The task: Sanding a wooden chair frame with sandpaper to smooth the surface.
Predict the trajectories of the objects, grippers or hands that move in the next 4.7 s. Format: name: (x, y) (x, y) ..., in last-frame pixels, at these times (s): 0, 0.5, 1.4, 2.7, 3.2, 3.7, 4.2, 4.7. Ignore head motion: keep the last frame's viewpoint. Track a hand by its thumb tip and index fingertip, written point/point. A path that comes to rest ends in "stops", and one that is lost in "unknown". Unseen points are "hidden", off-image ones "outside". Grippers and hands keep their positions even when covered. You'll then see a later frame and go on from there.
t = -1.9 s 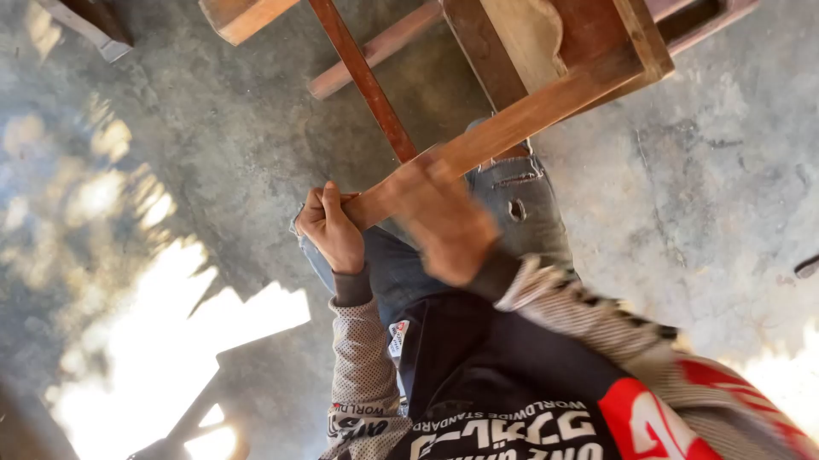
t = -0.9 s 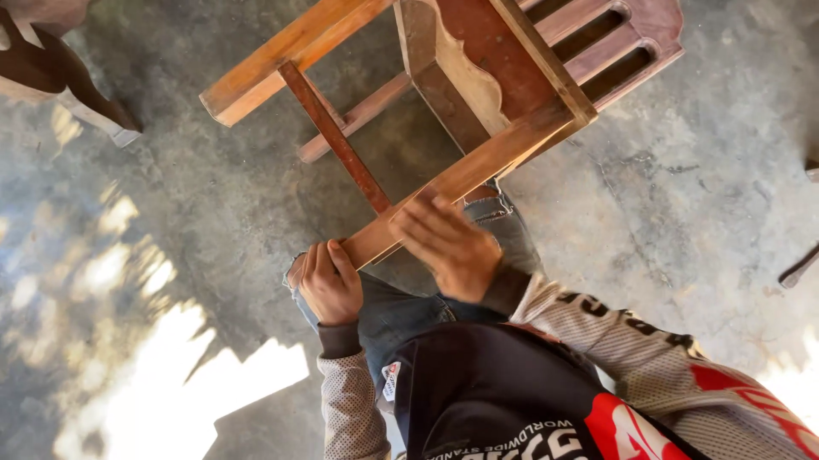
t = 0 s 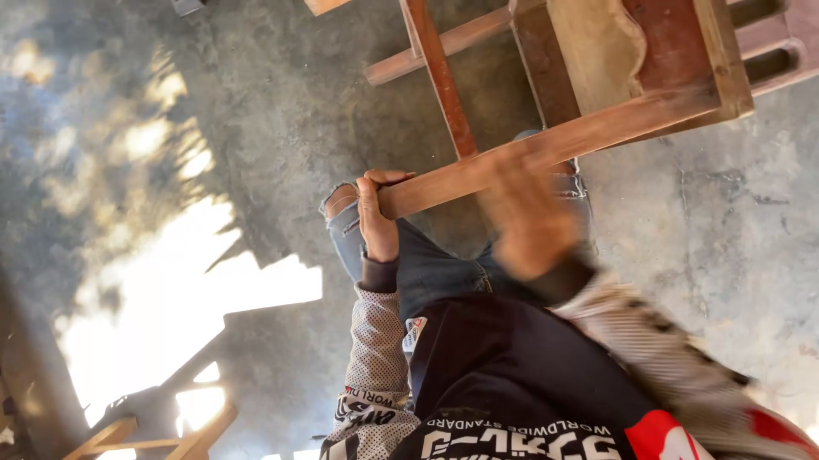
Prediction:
brown sandpaper block: (514, 185) (520, 174) (673, 119) (671, 128) (592, 161) (665, 135) (650, 127) (670, 117)
left hand: (359, 181)/(407, 179) (342, 198)/(385, 183) (445, 179)/(431, 161) (443, 163)/(439, 164) stops
right hand: (511, 198)/(480, 159) (513, 179)/(495, 144) (645, 141)/(641, 91) (638, 138)/(644, 84) (584, 182)/(565, 129) (628, 149)/(633, 111) (642, 146)/(630, 91) (628, 140)/(651, 87)

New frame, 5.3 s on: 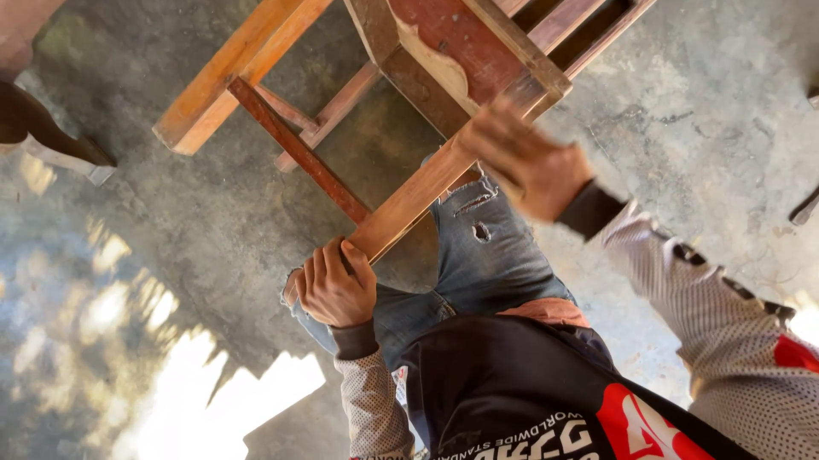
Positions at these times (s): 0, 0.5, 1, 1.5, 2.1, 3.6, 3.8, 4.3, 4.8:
brown sandpaper block: (499, 143) (477, 155) (517, 120) (477, 164) (471, 168) (502, 140) (524, 128) (464, 193) (469, 162)
right hand: (482, 164)/(462, 135) (469, 179)/(442, 145) (510, 131)/(490, 91) (467, 181)/(449, 144) (458, 184)/(444, 150) (484, 164)/(463, 130) (520, 147)/(502, 104) (455, 206)/(432, 171) (457, 176)/(435, 146)

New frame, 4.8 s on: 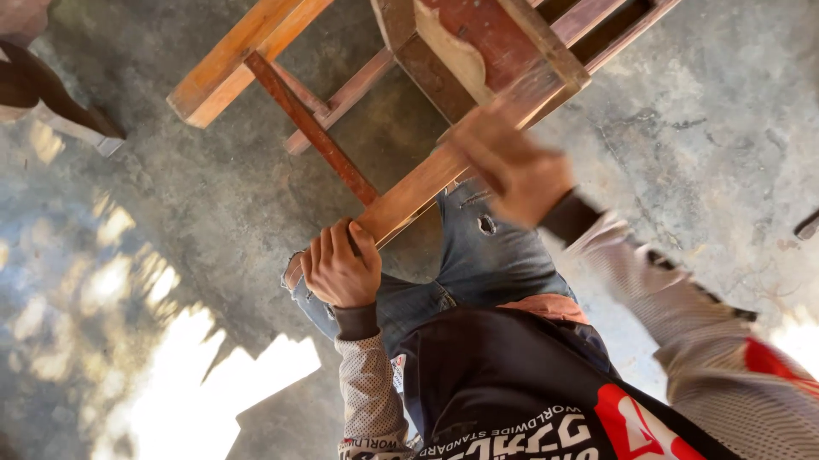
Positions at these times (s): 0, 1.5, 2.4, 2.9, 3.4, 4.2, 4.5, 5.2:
brown sandpaper block: (484, 149) (490, 141) (346, 286) (389, 251) (379, 246) (389, 222) (376, 221) (382, 233)
left hand: (351, 225)/(351, 223) (305, 317)/(312, 307) (313, 312)/(319, 302) (309, 305)/(305, 293) (317, 250)/(313, 235) (321, 238)/(333, 248) (319, 244)/(329, 248) (318, 246)/(322, 249)
right hand: (471, 163)/(451, 132) (485, 188)/(459, 125) (371, 290)/(313, 270) (420, 279)/(356, 238) (402, 271)/(344, 228) (392, 236)/(351, 209) (361, 246)/(335, 206) (379, 267)/(344, 221)

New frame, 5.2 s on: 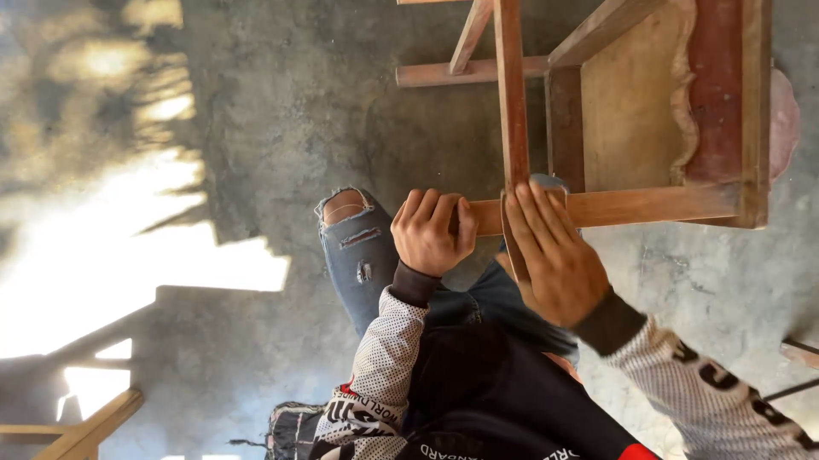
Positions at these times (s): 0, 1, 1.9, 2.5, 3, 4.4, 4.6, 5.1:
brown sandpaper block: (535, 230) (546, 235) (536, 190) (547, 207) (544, 143) (540, 143) (532, 64) (542, 69)
right hand: (496, 256)/(510, 195) (506, 254)/(514, 202) (499, 204)/(515, 146) (512, 206)/(512, 165) (545, 163)/(524, 103) (498, 152)/(512, 102) (494, 69)/(514, 16) (501, 79)/(517, 27)

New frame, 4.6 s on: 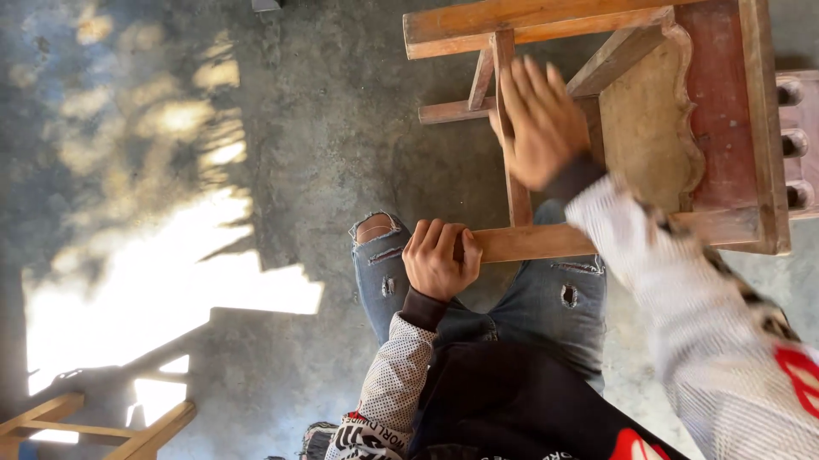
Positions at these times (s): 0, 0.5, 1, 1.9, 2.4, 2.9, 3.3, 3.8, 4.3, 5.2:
brown sandpaper block: (526, 105) (536, 109) (525, 91) (540, 162) (523, 38) (533, 114) (531, 169) (526, 133) (531, 245) (542, 224)
right hand: (491, 112)/(507, 66) (499, 119)/(511, 74) (494, 99)/(503, 55) (509, 171)/(505, 124) (489, 53)/(498, 11) (499, 125)/(504, 81) (490, 177)/(500, 128) (493, 144)/(499, 98) (505, 264)/(504, 211) (507, 245)/(513, 190)

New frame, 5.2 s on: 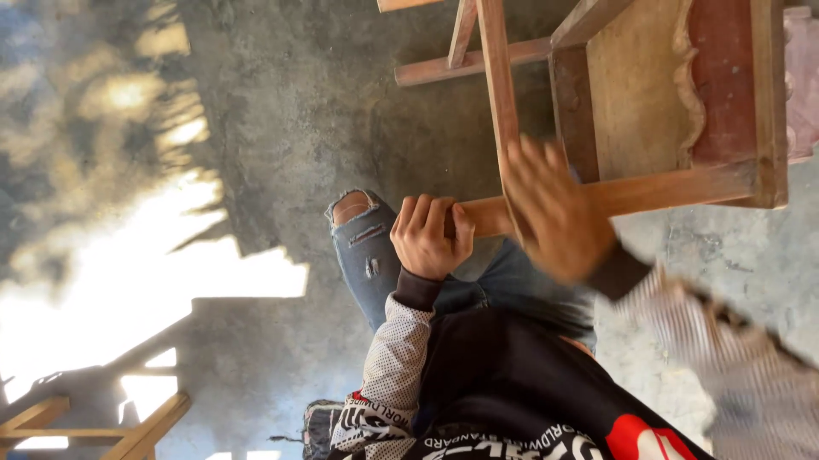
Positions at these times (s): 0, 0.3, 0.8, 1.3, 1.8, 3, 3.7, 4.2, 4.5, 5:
brown sandpaper block: (535, 194) (528, 117) (504, 12) (504, 20) (519, 93) (518, 48) outside (512, 31) (554, 194) (730, 242)
left hand: (457, 207)/(454, 208) (456, 203)/(453, 206) (457, 207)/(455, 208) (454, 206)/(454, 206) (456, 205)/(456, 202) (458, 204)/(456, 208) (461, 205)/(457, 212) (461, 210)/(455, 211) (458, 200)/(453, 210) (517, 146)/(505, 93)
right hand: (498, 219)/(503, 160) (487, 139)/(500, 79) (454, 32)/outside (451, 45)/outside (465, 125)/(484, 50) (466, 76)/outside (456, 25)/outside (463, 56)/outside (512, 214)/(530, 147) (742, 263)/(722, 215)

